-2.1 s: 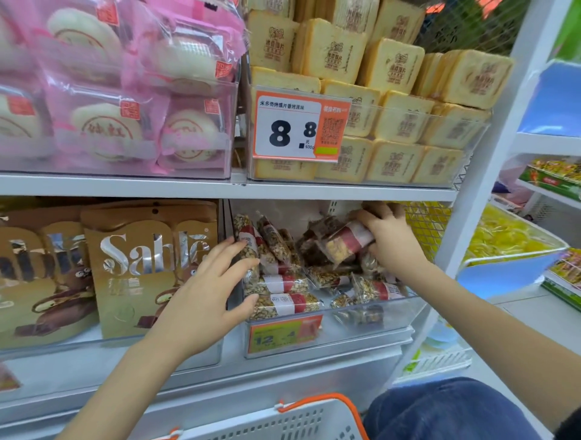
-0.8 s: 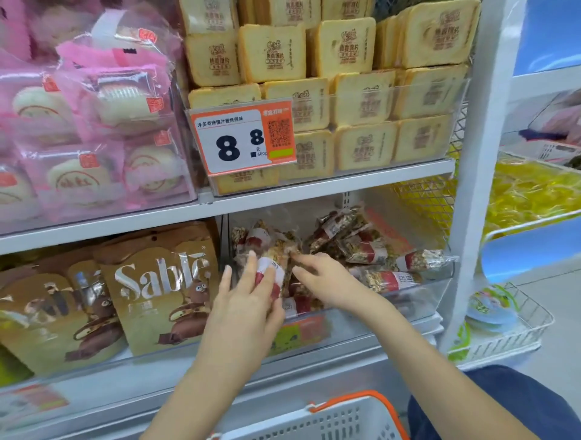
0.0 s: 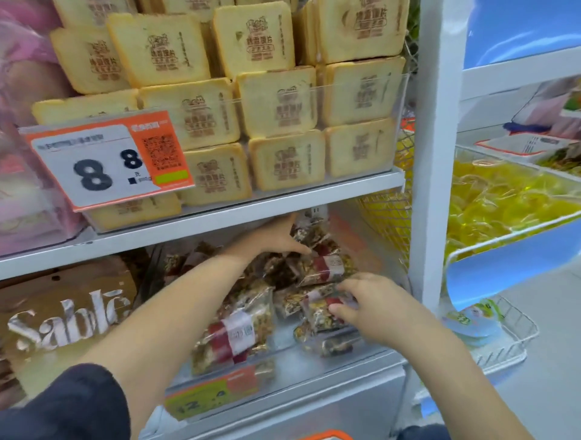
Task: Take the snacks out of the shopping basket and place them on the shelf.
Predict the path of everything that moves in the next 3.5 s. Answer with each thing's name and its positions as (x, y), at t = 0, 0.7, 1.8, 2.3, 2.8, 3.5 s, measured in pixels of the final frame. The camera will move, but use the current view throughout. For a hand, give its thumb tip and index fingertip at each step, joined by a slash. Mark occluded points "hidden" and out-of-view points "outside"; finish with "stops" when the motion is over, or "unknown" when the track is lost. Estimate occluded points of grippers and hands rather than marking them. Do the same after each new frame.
nut bar with red and white label: hidden hidden (306, 253) (295, 247) (299, 253) (301, 253)
left hand: (316, 249)/(303, 208) (342, 270)/(320, 227) (283, 257)/(285, 246) (292, 253)/(299, 244) (283, 262)/(288, 249) (274, 276)/(285, 261)
right hand: (328, 300)/(338, 288) (333, 244)/(348, 202) (302, 281)/(323, 259) (306, 278)/(325, 254) (308, 277)/(324, 253) (311, 281)/(326, 249)

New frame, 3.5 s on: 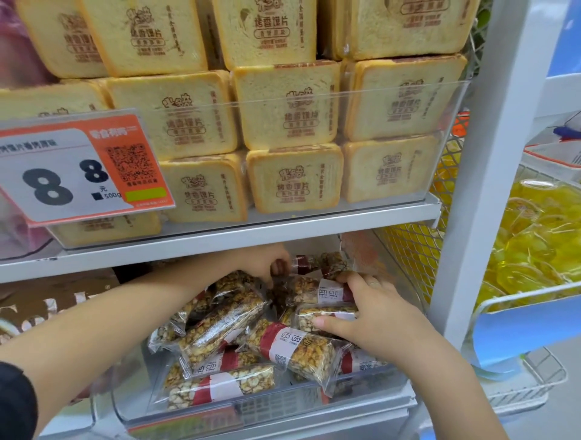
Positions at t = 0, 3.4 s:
nut bar with red and white label: (325, 318) (335, 325)
nut bar with red and white label: (318, 291) (330, 298)
left hand: (275, 287)/(289, 270) (299, 238)/(302, 243)
right hand: (311, 311)/(334, 270) (332, 331)/(343, 283)

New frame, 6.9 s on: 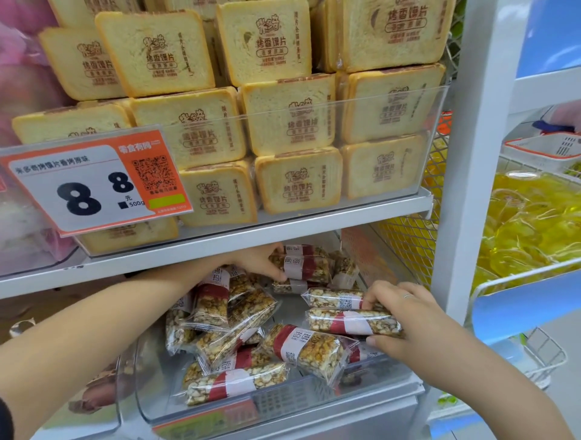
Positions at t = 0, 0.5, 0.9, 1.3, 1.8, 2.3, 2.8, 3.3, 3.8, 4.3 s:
nut bar with red and white label: (304, 349) (304, 349) (304, 349) (304, 349) (322, 353) (256, 343) (237, 308) (217, 298) (215, 285) (215, 285)
nut bar with red and white label: (352, 322) (353, 323) (354, 322) (352, 322) (339, 319) (356, 269) (331, 267) (328, 288) (371, 278) (367, 281)
nut bar with red and white label: (301, 264) (305, 270) (308, 273) (306, 278) (294, 277) (294, 277) hidden hidden hidden hidden
left hand: (287, 272)/(281, 255) (294, 292)/(281, 272) (297, 303)/(313, 248) (309, 282)/(328, 258) (333, 383)/(333, 319) (273, 351)/(284, 313) (231, 340)/(250, 296) (257, 333)/(266, 297) (329, 332)/(335, 316) (289, 289)/(299, 272)
right hand: (357, 331)/(360, 307) (356, 332)/(363, 308) (355, 330)/(360, 305) (356, 332)/(360, 303) (350, 345)/(347, 290) (347, 294)/(370, 248) (348, 253)/(348, 236) (340, 283)/(340, 278) (364, 261)/(382, 252) (371, 274)/(393, 256)

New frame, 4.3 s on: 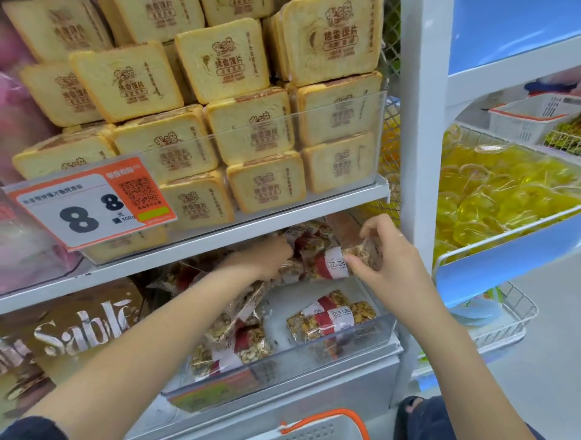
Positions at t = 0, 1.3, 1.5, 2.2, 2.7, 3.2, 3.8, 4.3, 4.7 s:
nut bar with red and white label: (340, 261) (431, 252) (431, 253) (430, 255) (432, 253) (430, 259) (435, 255) (436, 255) (440, 256)
nut bar with red and white label: (338, 319) (338, 319) (338, 319) (338, 319) (326, 290) (317, 311) (315, 308) (315, 308) (323, 312)
nut bar with red and white label: (320, 307) (320, 305) (302, 291) (299, 289) hidden hidden (303, 288) (303, 288) hidden
nut bar with red and white label: hidden hidden hidden hidden (270, 326) (270, 326) (282, 327) (284, 287) (284, 278)
left hand: (278, 274)/(287, 257) (312, 310)/(322, 297) (295, 283)/(302, 277) (294, 287)/(299, 279) (338, 297)/(330, 275) (298, 290)/(322, 289) (289, 330)/(281, 291) (281, 300)/(278, 276) (320, 317)/(326, 294)
right hand: (344, 255)/(361, 238) (451, 232)/(440, 217) (445, 234)/(437, 219) (444, 240)/(436, 222) (445, 235)/(438, 217) (445, 239)/(434, 219) (450, 237)/(441, 217) (458, 230)/(447, 217) (460, 233)/(449, 219)

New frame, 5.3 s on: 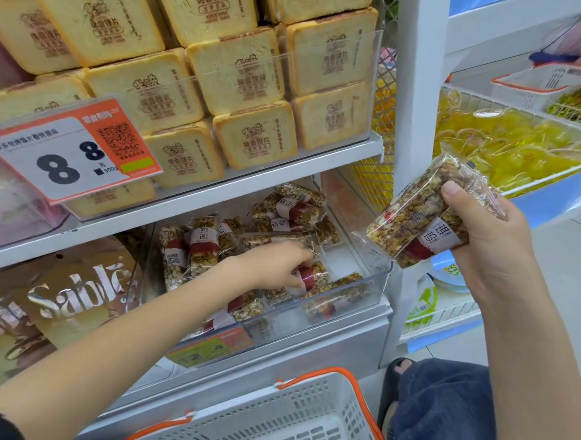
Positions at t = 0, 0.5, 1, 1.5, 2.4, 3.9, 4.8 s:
nut bar with red and white label: (430, 211) (430, 208) (432, 209) (431, 210) (445, 210) (384, 215) (137, 324)
nut bar with red and white label: (438, 236) (439, 235) (440, 236) (439, 236) (453, 236) (391, 235) (331, 229)
nut bar with red and white label: (307, 277) (292, 279) stops
nut bar with red and white label: (336, 295) (332, 290) (318, 305) (314, 268) (329, 254) (308, 304) (308, 304)
left hand: (307, 282)/(307, 265) (344, 300)/(343, 273) (315, 301)/(323, 286) (312, 262)/(301, 265) (330, 253)/(355, 228) (300, 248)/(316, 240) (157, 359)/(151, 335)
right hand: (450, 185)/(442, 176) (445, 183)/(445, 174) (452, 184)/(444, 172) (447, 183)/(445, 174) (462, 184)/(455, 174) (388, 189)/(388, 181) (351, 211)/(351, 207)

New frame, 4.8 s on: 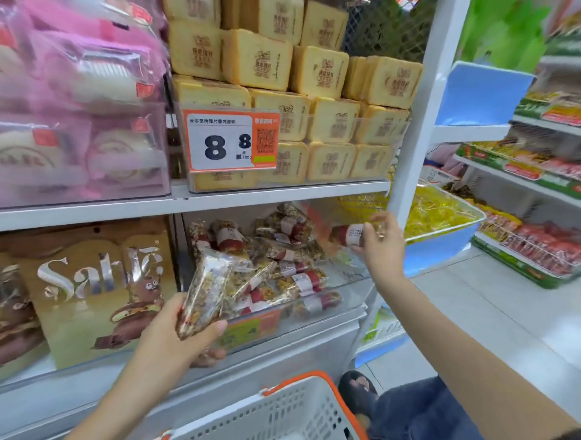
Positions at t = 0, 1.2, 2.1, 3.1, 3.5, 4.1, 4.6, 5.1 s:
nut bar with red and white label: (205, 294) (210, 294) (213, 262) (303, 270) (303, 269) (304, 271) (305, 270) (309, 264)
nut bar with red and white label: (356, 234) (334, 272) (336, 265) (336, 265) (336, 265) (336, 265) (336, 265) hidden
left hand: (226, 324)/(215, 305) (231, 320)/(220, 303) (229, 284)/(222, 267) (284, 222)/(278, 219) (281, 250)/(278, 233) (268, 232)/(288, 244) (296, 239)/(293, 232) (286, 246)/(295, 236)
right hand: (365, 225)/(366, 222) (347, 269)/(337, 259) (297, 255)/(296, 224) (313, 285)/(304, 253) (313, 284)/(305, 250) (314, 284)/(306, 257) (313, 284)/(301, 251) (320, 279)/(315, 256)

